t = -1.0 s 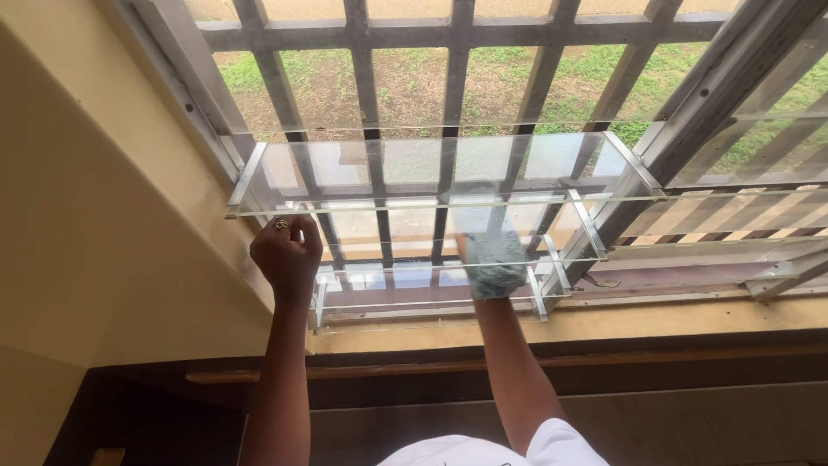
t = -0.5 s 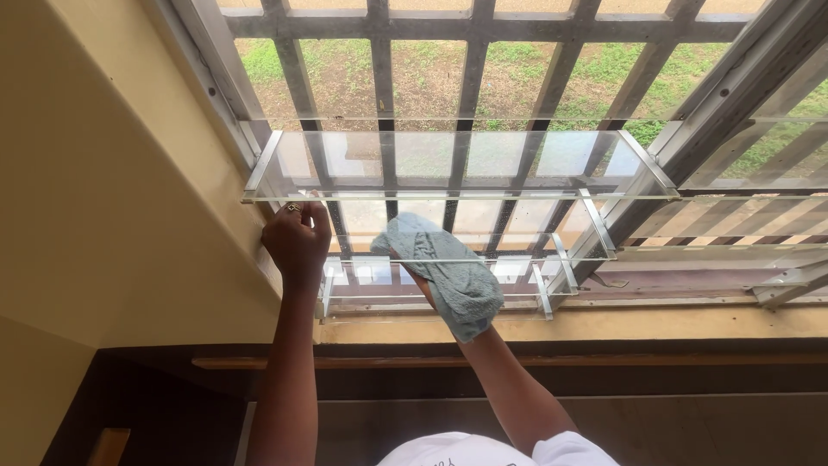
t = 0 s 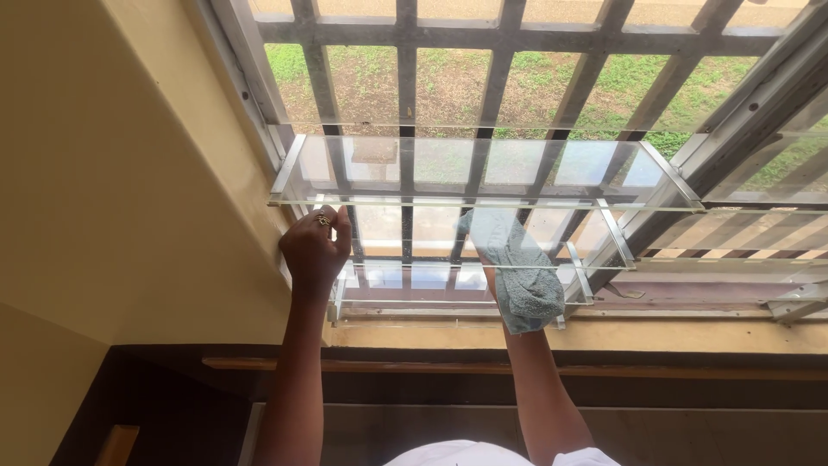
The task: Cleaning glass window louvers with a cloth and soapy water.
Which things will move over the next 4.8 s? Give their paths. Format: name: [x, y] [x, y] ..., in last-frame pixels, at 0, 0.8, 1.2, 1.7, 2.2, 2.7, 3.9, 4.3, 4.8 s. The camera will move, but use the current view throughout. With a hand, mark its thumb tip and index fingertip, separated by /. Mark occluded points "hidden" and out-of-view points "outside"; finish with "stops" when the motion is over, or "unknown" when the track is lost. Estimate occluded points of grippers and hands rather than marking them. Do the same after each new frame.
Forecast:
grey-green cleaning cloth: [516, 268] [411, 266] [464, 275] [439, 243] [391, 263] [392, 288] [487, 317] [562, 335] [629, 336]
left hand: [340, 208]/[336, 224] [338, 208]/[335, 224] [342, 207]/[340, 223] [344, 205]/[341, 226] [344, 206]/[344, 222] [346, 211]/[345, 225] [333, 223]/[359, 243] [396, 223]/[396, 246] [479, 244]/[466, 269]
right hand: [477, 247]/[493, 225] [371, 258]/[380, 234] [432, 263]/[426, 239] [408, 230]/[420, 212] [352, 255]/[357, 243] [346, 286]/[349, 266] [486, 270]/[452, 259] [557, 278]/[526, 266] [617, 281]/[595, 277]

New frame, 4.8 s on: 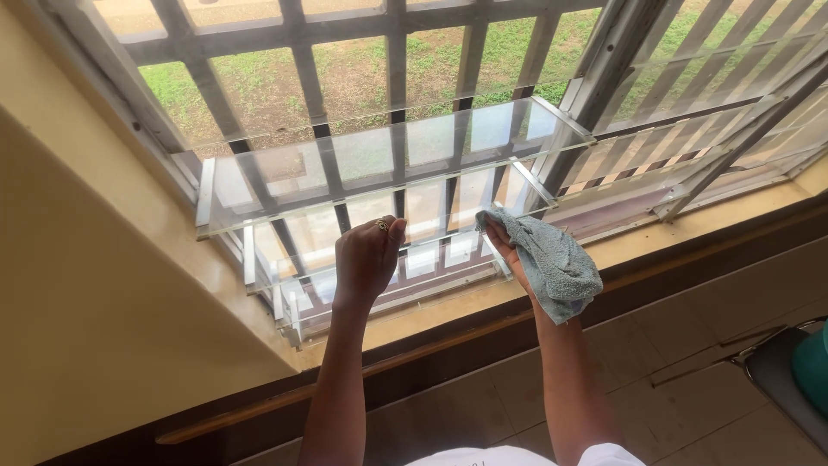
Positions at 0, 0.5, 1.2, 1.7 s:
grey-green cleaning cloth: [549, 263] [596, 257] [692, 281] [723, 313]
left hand: [399, 219]/[395, 247] [461, 220]/[451, 246] [614, 247]/[599, 265] [692, 278]/[676, 288]
right hand: [527, 219]/[509, 221] [587, 217]/[565, 209] [724, 252]/[680, 228] [758, 288]/[707, 274]

